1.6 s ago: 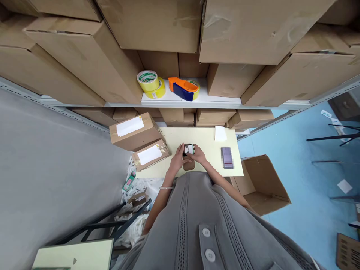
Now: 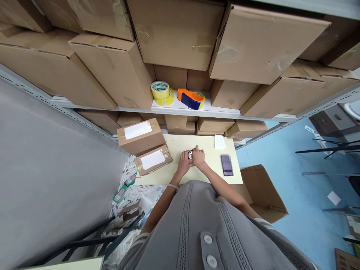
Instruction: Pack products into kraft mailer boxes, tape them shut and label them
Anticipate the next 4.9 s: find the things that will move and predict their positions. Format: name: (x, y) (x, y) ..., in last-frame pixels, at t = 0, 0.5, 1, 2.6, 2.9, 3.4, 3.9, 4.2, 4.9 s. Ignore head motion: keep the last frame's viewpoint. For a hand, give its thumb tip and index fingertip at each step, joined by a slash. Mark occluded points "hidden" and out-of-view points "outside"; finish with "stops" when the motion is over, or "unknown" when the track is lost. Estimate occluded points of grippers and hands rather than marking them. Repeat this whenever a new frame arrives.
small green and white product box: (191, 158) (191, 159) (194, 167) stops
mint green bottle with steel cap: (191, 154) (200, 145) (209, 149) (193, 138) (192, 128) (204, 101) hidden hidden hidden
left hand: (194, 164)/(190, 152) (195, 161)/(188, 150) (197, 158)/(184, 136) (182, 133)/(174, 127) (174, 127)/(179, 131) (193, 117)/(177, 93) unknown
right hand: (192, 159)/(193, 153) (205, 144)/(208, 138) (227, 147)/(224, 150) (222, 130)/(203, 134) (210, 129)/(208, 114) (241, 81)/(225, 88) unknown

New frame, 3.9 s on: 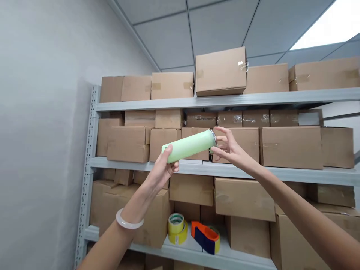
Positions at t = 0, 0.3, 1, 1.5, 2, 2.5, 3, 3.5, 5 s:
mint green bottle with steel cap: (189, 146) (198, 139) (201, 160) (223, 202) outside outside outside outside hidden
left hand: (173, 145)/(176, 146) (174, 133)/(189, 141) (187, 152)/(183, 146) (213, 211)/(206, 182) outside/(232, 264) outside outside outside outside
right hand: (212, 150)/(214, 129) (210, 132)/(218, 122) (234, 160)/(219, 148) (243, 200)/(242, 201) outside outside outside outside outside

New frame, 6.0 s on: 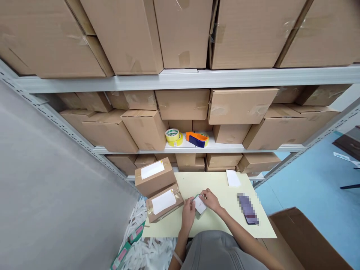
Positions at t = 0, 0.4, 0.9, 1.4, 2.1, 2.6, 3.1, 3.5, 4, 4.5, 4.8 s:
small green and white product box: (199, 205) (200, 207) (201, 208) (200, 208) (199, 200) stops
left hand: (194, 201)/(195, 199) (195, 204)/(196, 203) (195, 206)/(197, 207) (195, 203)/(194, 202) (199, 198)/(194, 196) (199, 199)/(194, 190) unknown
right hand: (201, 196)/(201, 198) (202, 198)/(203, 201) (204, 199)/(205, 202) (204, 199)/(205, 198) (201, 190)/(198, 193) (202, 188)/(201, 186) (213, 186)/(212, 179) (219, 213)/(211, 201) outside unknown

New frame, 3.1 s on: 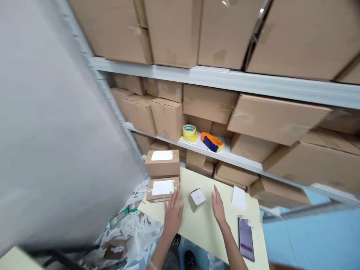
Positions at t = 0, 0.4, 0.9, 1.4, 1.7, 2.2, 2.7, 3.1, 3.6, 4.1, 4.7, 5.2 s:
right hand: (212, 193)/(214, 186) (208, 220)/(204, 206) outside unknown

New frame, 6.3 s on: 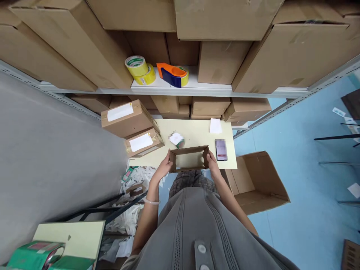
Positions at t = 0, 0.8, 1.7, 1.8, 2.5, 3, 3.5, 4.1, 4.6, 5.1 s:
small green and white product box: (177, 140) (180, 139) (183, 127) (183, 127) (180, 126) stops
kraft mailer box: (189, 159) (187, 158) (187, 158) (188, 157) (186, 155) (184, 150) stops
left hand: (174, 161)/(172, 149) (182, 146)/(180, 132) (184, 128)/(184, 117) (186, 128)/(184, 116) (173, 161)/(166, 149) (172, 151)/(167, 142) (175, 149)/(171, 145) (174, 148)/(172, 145) (170, 146)/(169, 144) (176, 145)/(172, 137)
right hand: (209, 154)/(207, 147) (206, 155)/(206, 148) (206, 156)/(205, 149) (206, 155)/(205, 148) (205, 150)/(205, 144) (194, 148)/(201, 141) (198, 144)/(200, 145) (202, 145)/(198, 148) (204, 141)/(202, 144) (204, 140)/(202, 144)

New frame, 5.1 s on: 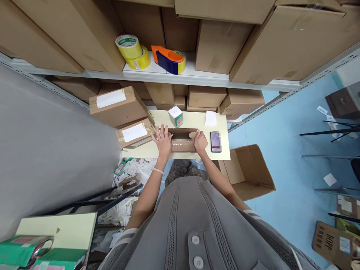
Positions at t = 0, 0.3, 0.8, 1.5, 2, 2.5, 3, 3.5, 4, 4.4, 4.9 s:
orange and blue tape dispenser: (168, 60) (168, 60) (168, 60) (168, 60) (168, 60) (168, 60) (166, 58) (176, 73) (192, 132) (190, 132) (189, 133)
left hand: (171, 135)/(167, 127) (170, 138)/(171, 134) (170, 141)/(172, 141) (164, 139)/(162, 135) (186, 145)/(184, 133) (186, 146)/(185, 135) (183, 145)/(183, 134) (182, 144)/(183, 134) (183, 144)/(183, 138) (176, 140)/(180, 136) (176, 134)/(177, 135)
right hand: (199, 131)/(197, 135) (200, 131)/(197, 136) (199, 129)/(197, 133) (196, 130)/(193, 133) (196, 130)/(193, 133) (187, 95)/(185, 93) (163, 60)/(168, 60) (186, 57)/(190, 76) (195, 120)/(205, 128) (195, 121)/(204, 129) (194, 122)/(202, 130)

